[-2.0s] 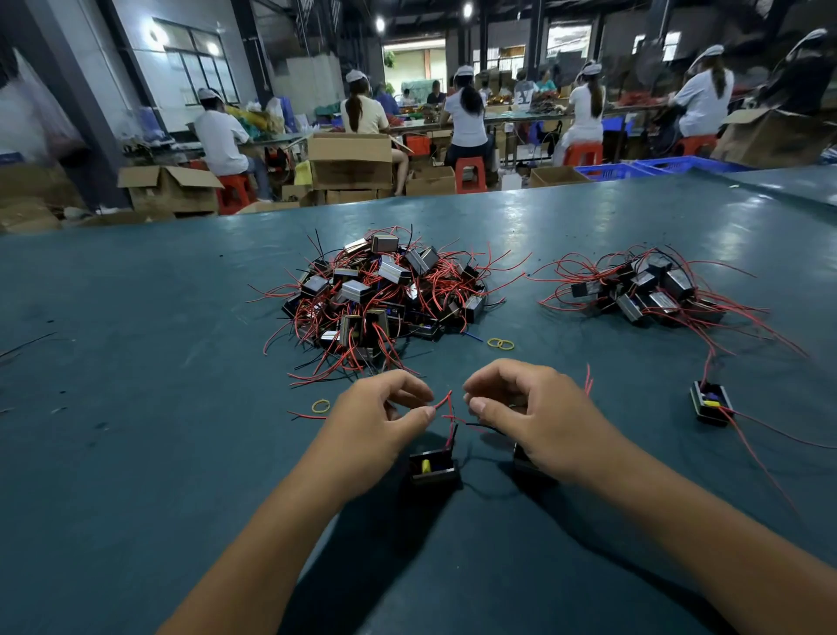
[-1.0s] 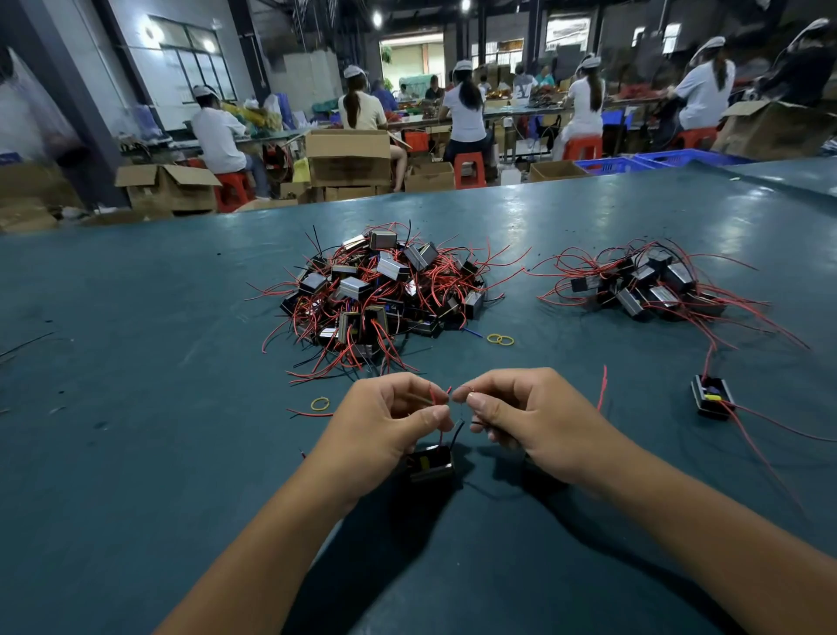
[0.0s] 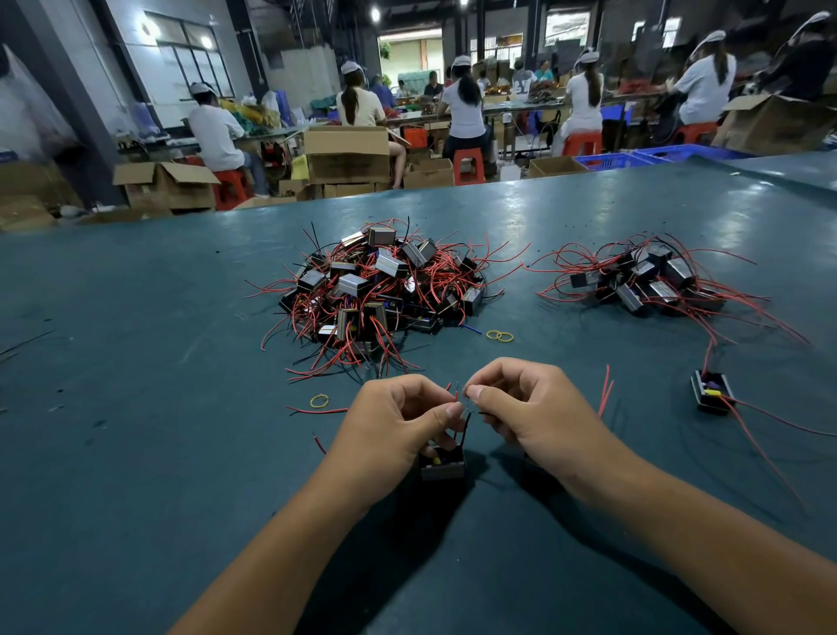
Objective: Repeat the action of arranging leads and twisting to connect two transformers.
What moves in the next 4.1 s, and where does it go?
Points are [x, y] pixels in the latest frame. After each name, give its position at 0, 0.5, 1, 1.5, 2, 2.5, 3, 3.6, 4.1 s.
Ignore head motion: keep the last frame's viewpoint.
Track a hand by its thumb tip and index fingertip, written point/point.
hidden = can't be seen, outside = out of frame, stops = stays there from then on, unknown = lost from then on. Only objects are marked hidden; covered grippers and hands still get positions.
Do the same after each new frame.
left hand: [457, 406]/[455, 412] [461, 408]/[452, 409] [460, 413]/[455, 403] [448, 400]/[445, 432] [455, 413]/[455, 407] [459, 400]/[451, 423] [437, 414]/[447, 389] [459, 411]/[451, 414] [456, 404]/[454, 423]
right hand: [468, 387]/[467, 398] [463, 397]/[462, 402] [460, 400]/[463, 409] [456, 414]/[462, 424] [463, 409]/[470, 416] [461, 414]/[467, 421] stops

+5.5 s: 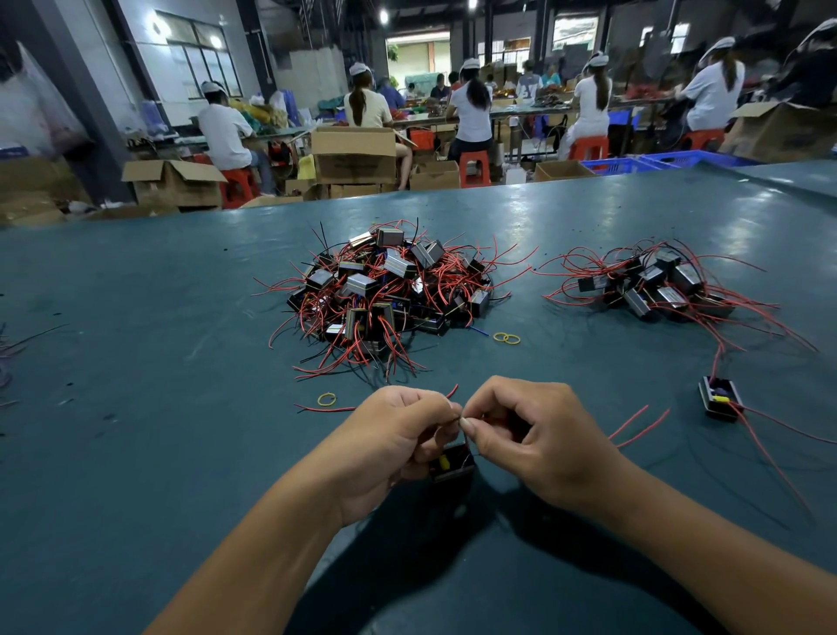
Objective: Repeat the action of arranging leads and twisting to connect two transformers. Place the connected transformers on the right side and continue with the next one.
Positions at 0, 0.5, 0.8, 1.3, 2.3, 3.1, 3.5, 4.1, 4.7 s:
black transformer with red and black leads: [451, 462] [474, 430] [469, 439] [426, 438] [412, 417] [489, 369] [635, 208] [683, 231] [683, 231]
black transformer with red and black leads: hidden hidden hidden [530, 404] [547, 400] [507, 366] [646, 209] hidden hidden
black transformer with red and black leads: [398, 264] [398, 264] [398, 264] [398, 264] [398, 264] [398, 264] [398, 264] [400, 247] [419, 264]
left hand: [460, 410]/[449, 433] [477, 407]/[475, 414] [481, 405]/[479, 415] [454, 413]/[448, 415] [439, 427]/[432, 395] [442, 359]/[448, 376] [408, 361]/[420, 382] [416, 337]/[393, 384] [406, 336]/[388, 382]
right hand: [464, 423]/[470, 427] [474, 390]/[480, 398] [476, 386]/[479, 391] [479, 397]/[492, 392] [530, 427]/[522, 401] [490, 380]/[490, 350] [625, 226]/[644, 198] [391, 254]/[417, 243] [410, 279]/[424, 266]

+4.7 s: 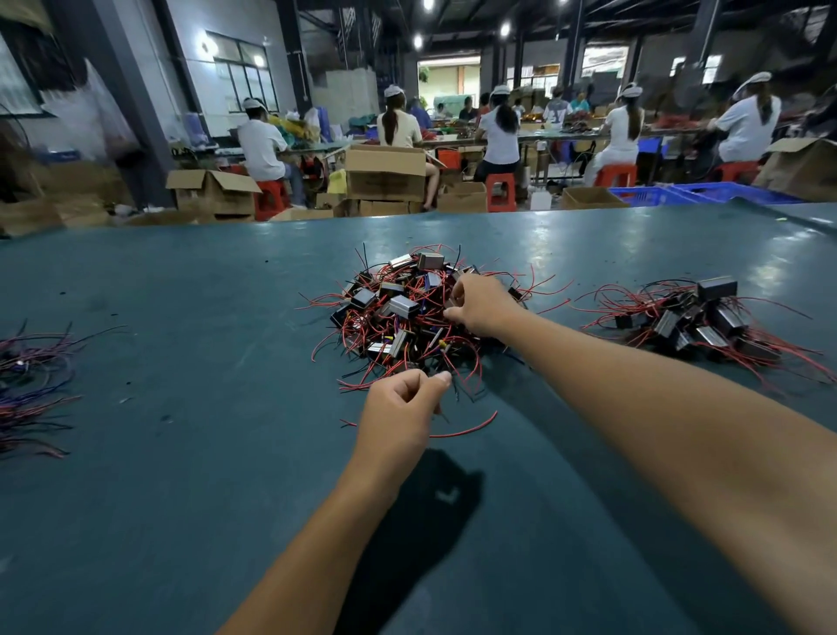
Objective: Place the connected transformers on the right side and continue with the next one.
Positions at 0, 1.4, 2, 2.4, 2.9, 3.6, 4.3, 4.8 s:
black transformer with red and black leads: [456, 299] [498, 405] [481, 410] [462, 410] [428, 376] [465, 471] [462, 479] [462, 479]
black transformer with red and black leads: hidden hidden hidden hidden hidden hidden [431, 295] [500, 401]
left hand: [446, 371]/[428, 414] [501, 409]/[502, 410] [487, 414]/[489, 417] [465, 404]/[463, 414] [422, 370]/[428, 373] [471, 462]/[453, 445] [456, 418]/[450, 424] [494, 395]/[488, 398]
right hand: [444, 309]/[458, 297] [513, 411]/[509, 405] [530, 389]/[512, 407] [484, 450]/[464, 473] [459, 518]/[447, 525] [479, 363]/[471, 361] [425, 305]/[434, 305] [516, 400]/[523, 396]

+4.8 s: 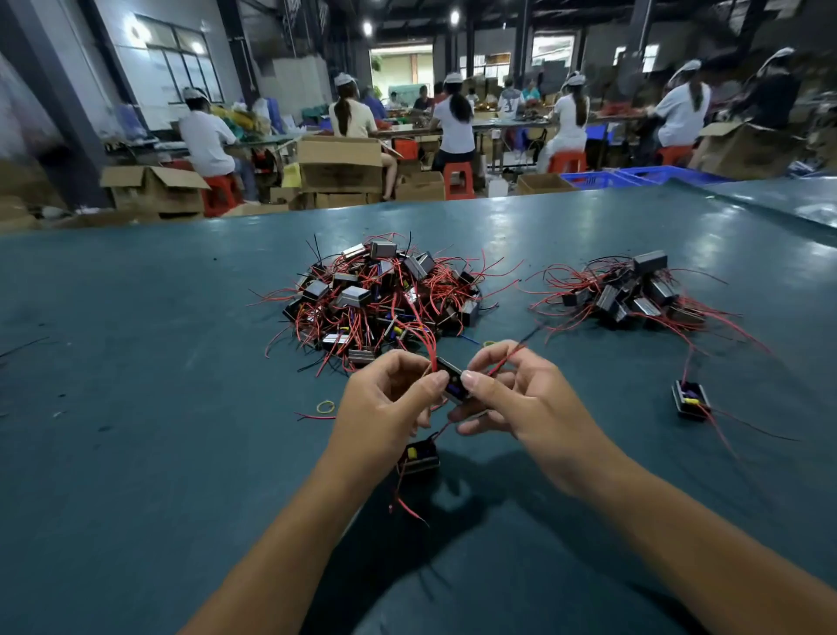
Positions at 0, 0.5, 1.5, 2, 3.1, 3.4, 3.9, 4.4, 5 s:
black transformer with red and black leads: [450, 380] [445, 378] [421, 396] [402, 389] [368, 405] [383, 406] [411, 407] [415, 411] [421, 413]
left hand: [443, 374]/[439, 378] [448, 385]/[449, 373] [416, 391]/[420, 410] [401, 384]/[399, 402] [367, 394]/[358, 423] [435, 390]/[433, 387] [443, 401]/[450, 402] [448, 406]/[453, 411] [459, 408]/[461, 412]
right hand: [465, 378]/[472, 373] [476, 371]/[474, 379] [511, 346]/[514, 358] [503, 374]/[516, 393] [477, 409]/[477, 422] [453, 409]/[455, 419] [465, 395]/[463, 392] [471, 403]/[472, 406] [473, 400]/[471, 411]

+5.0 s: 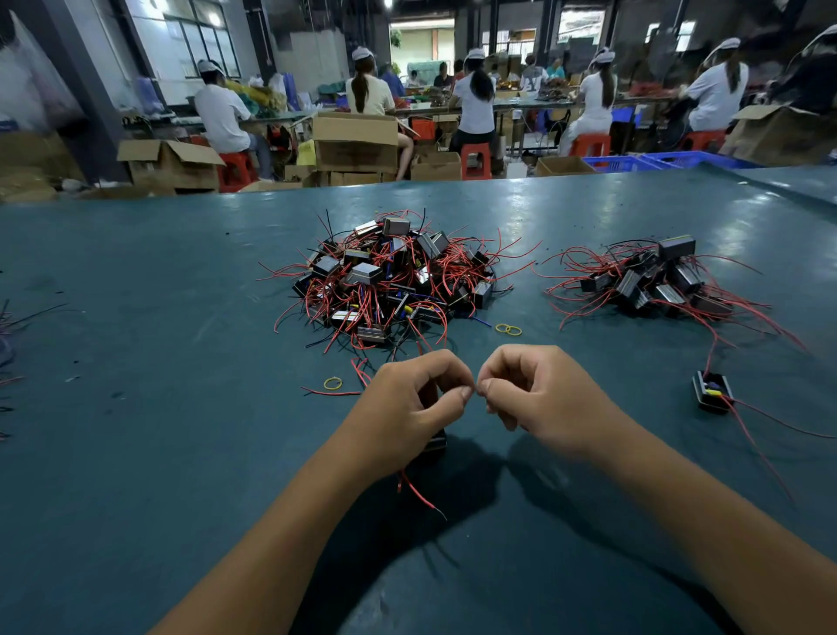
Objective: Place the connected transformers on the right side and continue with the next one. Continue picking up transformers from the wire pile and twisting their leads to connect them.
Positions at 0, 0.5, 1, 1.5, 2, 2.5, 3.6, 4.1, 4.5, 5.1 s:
black transformer with red and black leads: [429, 393] [428, 391] [426, 392] [429, 395] [425, 390] [433, 401] [437, 409] hidden hidden hidden
left hand: [468, 389]/[470, 394] [468, 390]/[473, 395] [466, 388]/[469, 393] [468, 395]/[468, 401] [463, 388]/[465, 398] [467, 399]/[467, 406] [458, 407]/[463, 411] [458, 391]/[459, 402] [459, 401]/[461, 410] [463, 388]/[461, 399]
right hand: [483, 382]/[480, 393] [483, 392]/[486, 398] [484, 391]/[482, 383] [480, 392]/[486, 403] [484, 394]/[482, 395] [484, 398]/[484, 404] [480, 408]/[490, 407] [478, 403]/[475, 400] [479, 403]/[482, 410] [475, 393]/[477, 384]

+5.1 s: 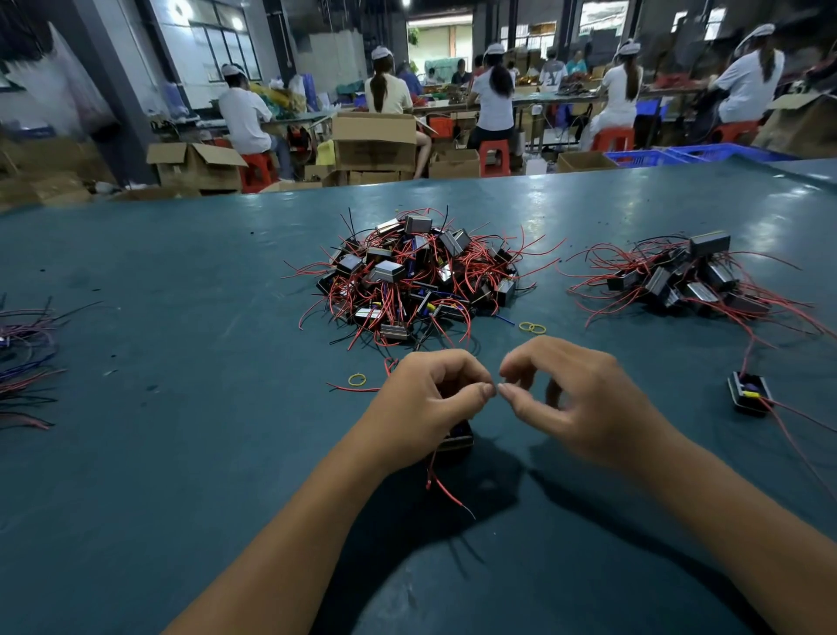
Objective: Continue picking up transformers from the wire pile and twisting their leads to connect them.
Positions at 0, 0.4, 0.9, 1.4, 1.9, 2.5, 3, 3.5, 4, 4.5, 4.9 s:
black transformer with red and black leads: hidden hidden hidden hidden hidden hidden hidden hidden [419, 408] [418, 341] [479, 367]
left hand: [490, 385]/[488, 396] [488, 396]/[486, 402] [483, 389]/[481, 400] [486, 395]/[485, 407] [481, 393]/[477, 402] [482, 409]/[480, 414] [468, 386]/[472, 383] [461, 392]/[459, 392] [427, 417]/[441, 391] [436, 346]/[421, 329] [515, 379]/[483, 355]
right hand: [504, 390]/[505, 381] [498, 388]/[505, 403] [511, 367]/[511, 370] [498, 392]/[500, 392] [496, 396]/[494, 379] [489, 404]/[493, 407] [500, 387]/[518, 398] [504, 388]/[521, 400] [511, 369]/[527, 381] [546, 332]/[551, 346] [500, 357]/[491, 371]

